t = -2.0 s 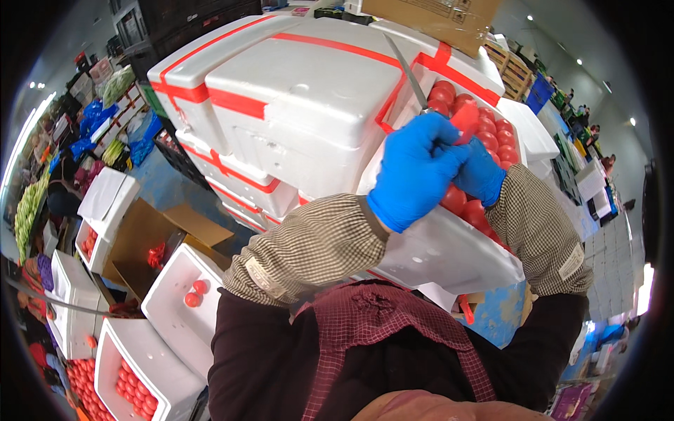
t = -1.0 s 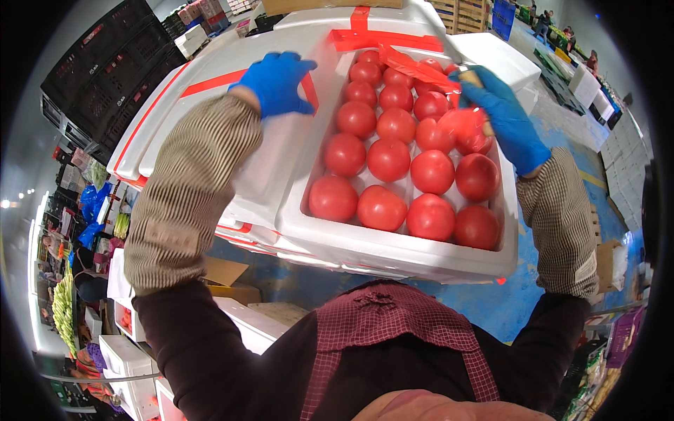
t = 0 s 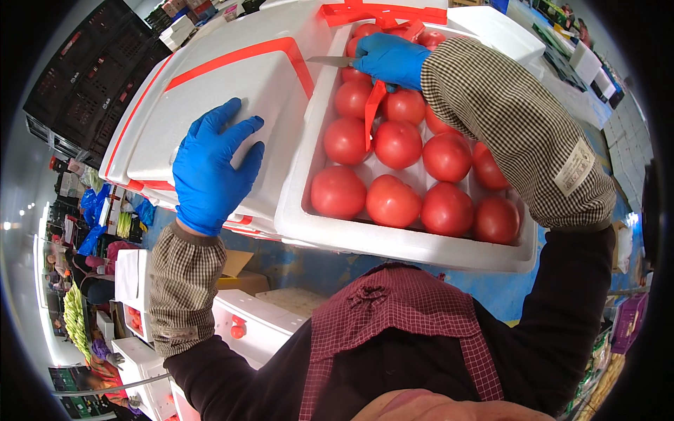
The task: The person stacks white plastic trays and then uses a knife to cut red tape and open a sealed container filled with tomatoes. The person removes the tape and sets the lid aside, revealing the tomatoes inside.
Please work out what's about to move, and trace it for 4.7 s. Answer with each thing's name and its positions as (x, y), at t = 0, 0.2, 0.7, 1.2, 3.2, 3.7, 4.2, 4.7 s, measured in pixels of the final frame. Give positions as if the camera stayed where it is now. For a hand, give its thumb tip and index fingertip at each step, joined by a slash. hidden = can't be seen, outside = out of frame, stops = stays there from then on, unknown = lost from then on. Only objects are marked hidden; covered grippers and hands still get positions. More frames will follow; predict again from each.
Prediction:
knife with wooden handle: (342, 62) (342, 67) (337, 66) (332, 66) (350, 28) outside outside (214, 88)
white foam lid: (226, 100) (226, 100) (226, 100) (226, 100) (221, 84) (187, 125) (173, 149) (173, 149)
long red tape strip: (376, 97) (387, 105) (388, 79) (383, 70) (388, 42) (397, 10) (325, 48) (272, 152)
left hand: (254, 145)/(255, 122) (253, 144)/(255, 121) (253, 147)/(255, 123) (251, 149)/(255, 123) (231, 130)/(230, 103) (262, 142)/(250, 114) (211, 172)/(158, 152) (177, 182)/(169, 182)
right hand: (353, 61)/(361, 64) (363, 64)/(362, 58) (364, 55)/(355, 44) (357, 59)/(365, 47) (373, 31)/(357, 28) outside (300, 5)/outside (230, 120)/(237, 83)

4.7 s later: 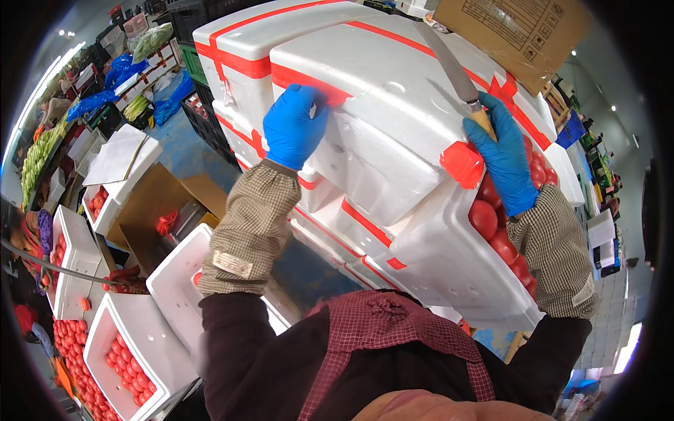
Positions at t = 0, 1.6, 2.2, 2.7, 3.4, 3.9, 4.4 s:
knife with wooden handle: (463, 86) hidden (556, 122) (499, 51) (468, 70) (382, 42) (396, 27)
white foam lid: (379, 79) (401, 117) (420, 22) (500, 31) (332, 4) (326, 4) (321, 4)
long red tape strip: (463, 163) (573, 95) (510, 88) (488, 75) outside outside outside
white and brown paper sheet: hidden hidden (398, 83) (398, 83) (398, 83) (398, 83) (386, 89)
left hand: (322, 104)/(317, 97) (542, 85)/(533, 74) outside (492, 11)/outside outside outside outside

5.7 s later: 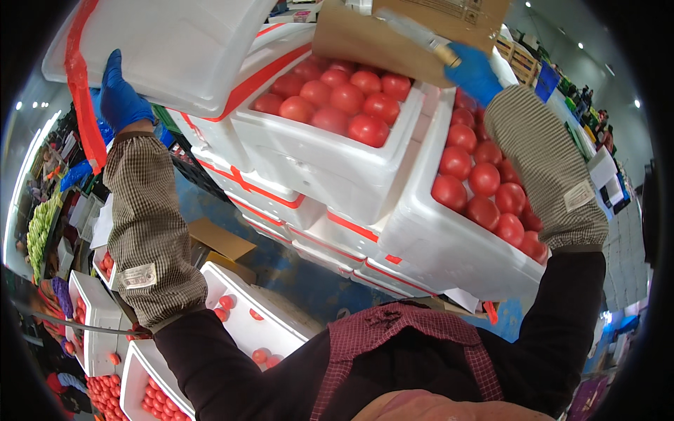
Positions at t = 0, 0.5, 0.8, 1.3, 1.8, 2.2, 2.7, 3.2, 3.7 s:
knife with wooden handle: (427, 40) (597, 201) (564, 264) (538, 291) (562, 291) (561, 284) (544, 314) hidden hidden
white foam lid: (168, 42) (448, 82) (550, 156) (597, 215) (566, 267) (552, 272) (533, 287) (557, 325) (601, 344)
long red tape strip: (80, 89) (387, 81) (535, 161) (585, 210) (584, 281) (568, 261) (543, 266) (493, 217) (514, 245)
white and brown paper sheet: (374, 47) (563, 165) (580, 234) (588, 278) stops
right hand: (445, 66)/(444, 53) (599, 189)/(599, 191) (554, 266)/(552, 267) (530, 289)/(525, 289) (575, 284)/(569, 276) (550, 295)/(546, 289) (537, 339)/(539, 328) (546, 393)/(549, 385) (576, 384)/(578, 376)

